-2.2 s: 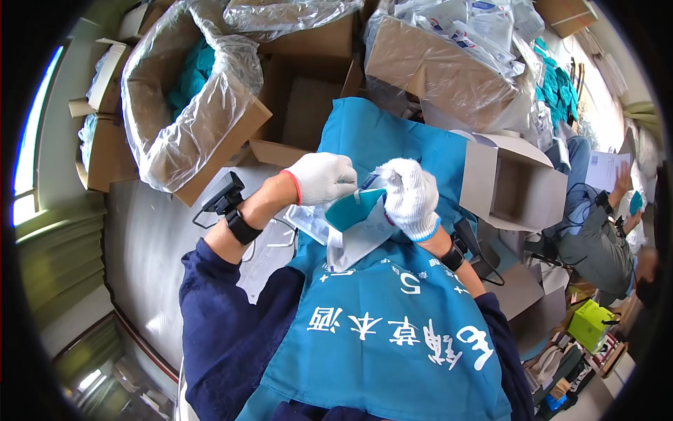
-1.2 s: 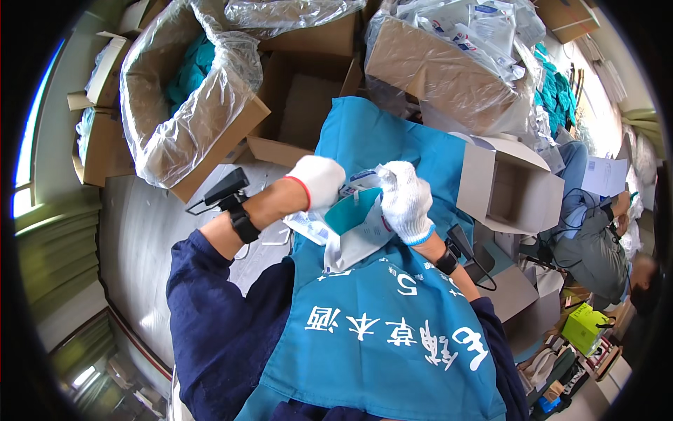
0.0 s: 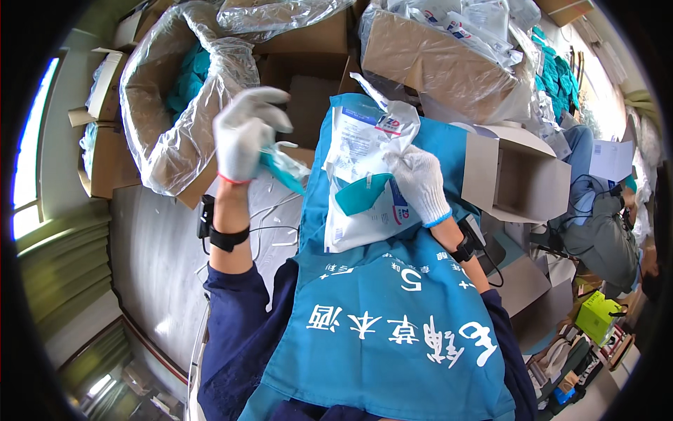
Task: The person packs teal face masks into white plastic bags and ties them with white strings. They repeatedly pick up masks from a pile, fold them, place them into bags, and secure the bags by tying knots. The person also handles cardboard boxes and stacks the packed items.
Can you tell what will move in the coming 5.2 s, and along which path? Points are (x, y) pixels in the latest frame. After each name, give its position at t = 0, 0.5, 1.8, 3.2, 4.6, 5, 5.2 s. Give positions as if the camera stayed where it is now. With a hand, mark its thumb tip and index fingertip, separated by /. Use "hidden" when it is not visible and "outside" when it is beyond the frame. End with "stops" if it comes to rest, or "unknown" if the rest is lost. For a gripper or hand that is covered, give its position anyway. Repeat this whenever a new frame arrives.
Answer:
white plastic mask wrapper: (366, 135) (393, 120) hidden hidden hidden hidden hidden
white plastic mask wrapper: (366, 223) (376, 202) hidden hidden hidden hidden hidden
stack of teal face masks: (362, 194) (366, 156) (371, 133) (447, 116) (462, 134) (440, 148) (426, 108)
teal face mask: (282, 172) hidden (351, 177) (370, 167) hidden hidden hidden
bunch of white elastic straps: hidden hidden hidden (395, 133) (400, 145) (400, 164) (400, 174)
left hand: (266, 122)/(283, 106) (344, 140)/(341, 137) (352, 127)/(353, 131) (326, 78)/(360, 82) (337, 101)/(350, 114) (436, 149)/(431, 120) (409, 103)/(413, 103)
right hand: (389, 156)/(391, 157) (407, 147)/(414, 156) (448, 61)/(455, 67) (451, 104)/(459, 95) (467, 127)/(468, 110) (451, 134)/(442, 114) (497, 99)/(461, 85)

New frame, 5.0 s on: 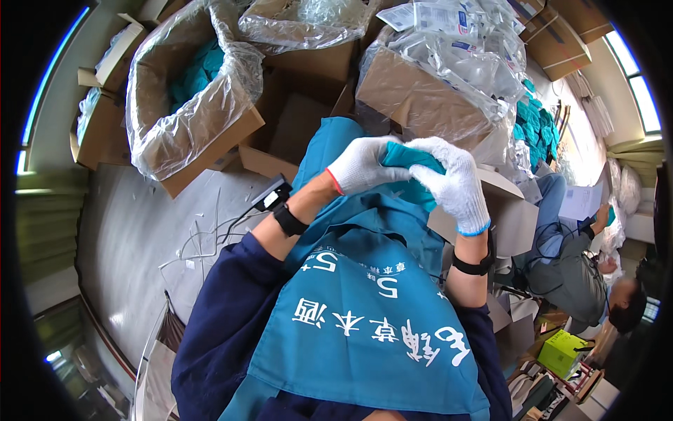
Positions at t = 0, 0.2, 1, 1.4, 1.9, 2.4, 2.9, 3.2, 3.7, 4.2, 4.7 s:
stack of teal face masks: (412, 172) (405, 137) (386, 128) (380, 119) (363, 154) (316, 171) (367, 137) (345, 133) (339, 127) (340, 151) (290, 157)
bunch of white elastic straps: (376, 184) (374, 193) (391, 191) (388, 173) (363, 192) (335, 214) (359, 198) (360, 179) (356, 167) (383, 124) (419, 139)
left hand: (409, 173)/(409, 149) (392, 132)/(396, 133) (380, 127)/(383, 135) (375, 125)/(381, 130) (378, 157)/(381, 171) (311, 174)/(306, 205) (332, 148)/(356, 167) (326, 125)/(329, 119) (337, 117)/(340, 127) (355, 154)/(355, 156) (279, 159)/(279, 161)
right hand: (424, 161)/(419, 144) (469, 136)/(440, 122) (433, 143)/(420, 149) (405, 156)/(393, 165) (409, 126)/(401, 121) (441, 100)/(434, 104) (391, 148)/(381, 140) (375, 136)/(367, 134) (365, 134)/(363, 145) (376, 121)/(365, 125) (425, 122)/(418, 121)

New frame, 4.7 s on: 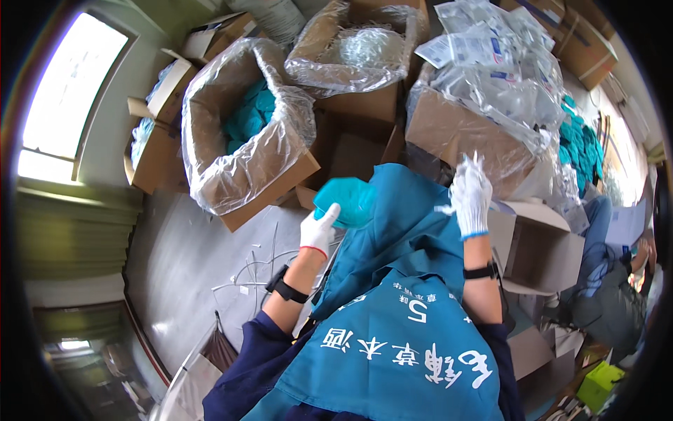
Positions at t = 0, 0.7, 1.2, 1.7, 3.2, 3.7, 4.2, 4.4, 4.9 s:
bunch of white elastic straps: (466, 181) (476, 204) (470, 211) (472, 216) (453, 318) (534, 280) (513, 243) (512, 247) (510, 259)
left hand: (335, 204)/(335, 205) (441, 208)/(449, 175) (460, 210)/(467, 221) (461, 212)/(462, 229) (420, 318)/(408, 309) (368, 173)/(362, 185) (504, 208)/(510, 225) (502, 237)/(504, 245) (489, 272)/(474, 280)
right hand: (471, 163)/(464, 162) (495, 175)/(489, 171) (502, 176)/(492, 173) (504, 181)/(494, 176) (443, 334)/(443, 328) (540, 262)/(529, 276) (550, 186)/(555, 218) (549, 190)/(551, 220) (540, 203)/(533, 226)

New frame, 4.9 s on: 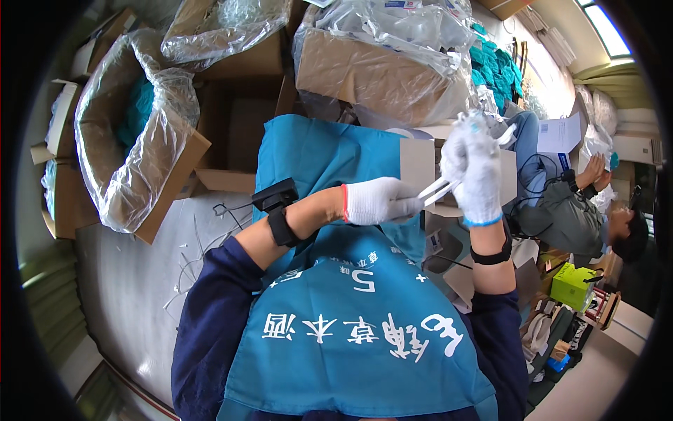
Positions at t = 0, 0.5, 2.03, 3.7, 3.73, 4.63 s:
bunch of white elastic straps: (440, 189) (387, 262) (361, 164) hidden hidden hidden
small white cardboard box: (433, 171) (433, 171) (433, 171) (461, 173) stops
white plastic mask wrapper: hidden hidden hidden (428, 171) (426, 172) (469, 166)
left hand: (419, 208)/(405, 219) (368, 262)/(358, 261) (355, 174)/(350, 161) (410, 213)/(427, 192) (410, 212)/(425, 192) (443, 193)/(451, 151)
right hand: (464, 124)/(459, 151) (378, 274)/(398, 265) (357, 160)/(346, 158) (445, 165)/(450, 166) (441, 167)/(448, 168) (471, 175)/(471, 166)

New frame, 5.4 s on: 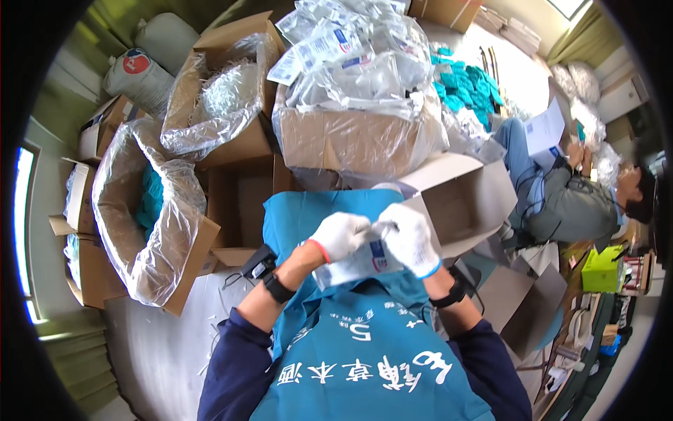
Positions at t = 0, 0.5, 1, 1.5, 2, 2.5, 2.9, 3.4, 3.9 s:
white plastic mask wrapper: (360, 259) (289, 228) (337, 204) (345, 229) (393, 119) hidden hidden hidden hidden
teal face mask: hidden hidden (345, 183) (343, 221) (257, 205) (263, 218) (297, 204) (308, 211) (319, 214)
left hand: (368, 235)/(365, 233) (363, 236)/(363, 229) (312, 181)/(312, 173) (335, 222)/(331, 217) (230, 208)/(227, 200) (237, 218)/(229, 207) (289, 210)/(290, 199) (320, 209)/(323, 205) (301, 214)/(311, 248)
right hand: (382, 225)/(383, 224) (341, 187)/(351, 191) (348, 221)/(343, 199) (362, 224)/(354, 218) (418, 131)/(415, 117) (313, 177)/(314, 152) (313, 183)/(307, 182) (338, 168)/(327, 170) (334, 194)/(320, 192)

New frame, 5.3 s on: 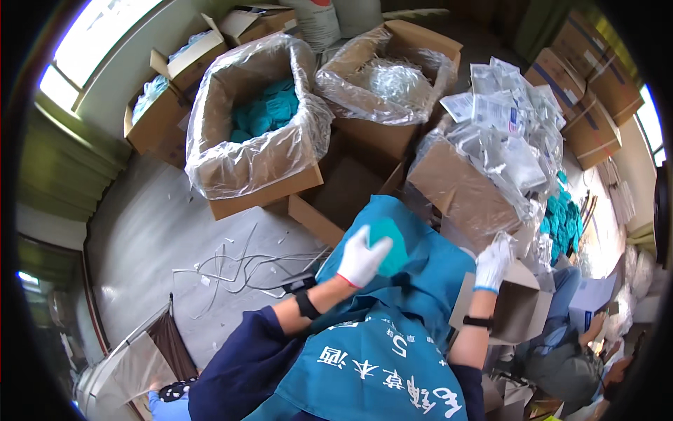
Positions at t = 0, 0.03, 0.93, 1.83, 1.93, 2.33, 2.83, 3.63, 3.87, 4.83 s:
teal face mask: (385, 246) (378, 234) hidden hidden hidden hidden hidden hidden hidden hidden
bunch of white elastic straps: (505, 244) (504, 242) (464, 268) (443, 279) (436, 279) (425, 295) (407, 321) hidden hidden hidden
left hand: (396, 254)/(395, 252) (383, 238)/(383, 235) (442, 268)/(457, 240) (417, 278)/(404, 288) (408, 277)/(396, 284) (394, 293)/(394, 291) (397, 325)/(380, 319) (395, 228)/(395, 197) (428, 264)/(434, 252) (388, 198)/(381, 186)
right hand: (500, 236)/(496, 237) (503, 239)/(498, 241) (501, 242)/(494, 239) (487, 254)/(480, 251) (475, 259)/(476, 253) (396, 278)/(392, 271) (410, 332)/(415, 349) (467, 272)/(455, 280) (443, 255)/(432, 244) (470, 303)/(492, 301)

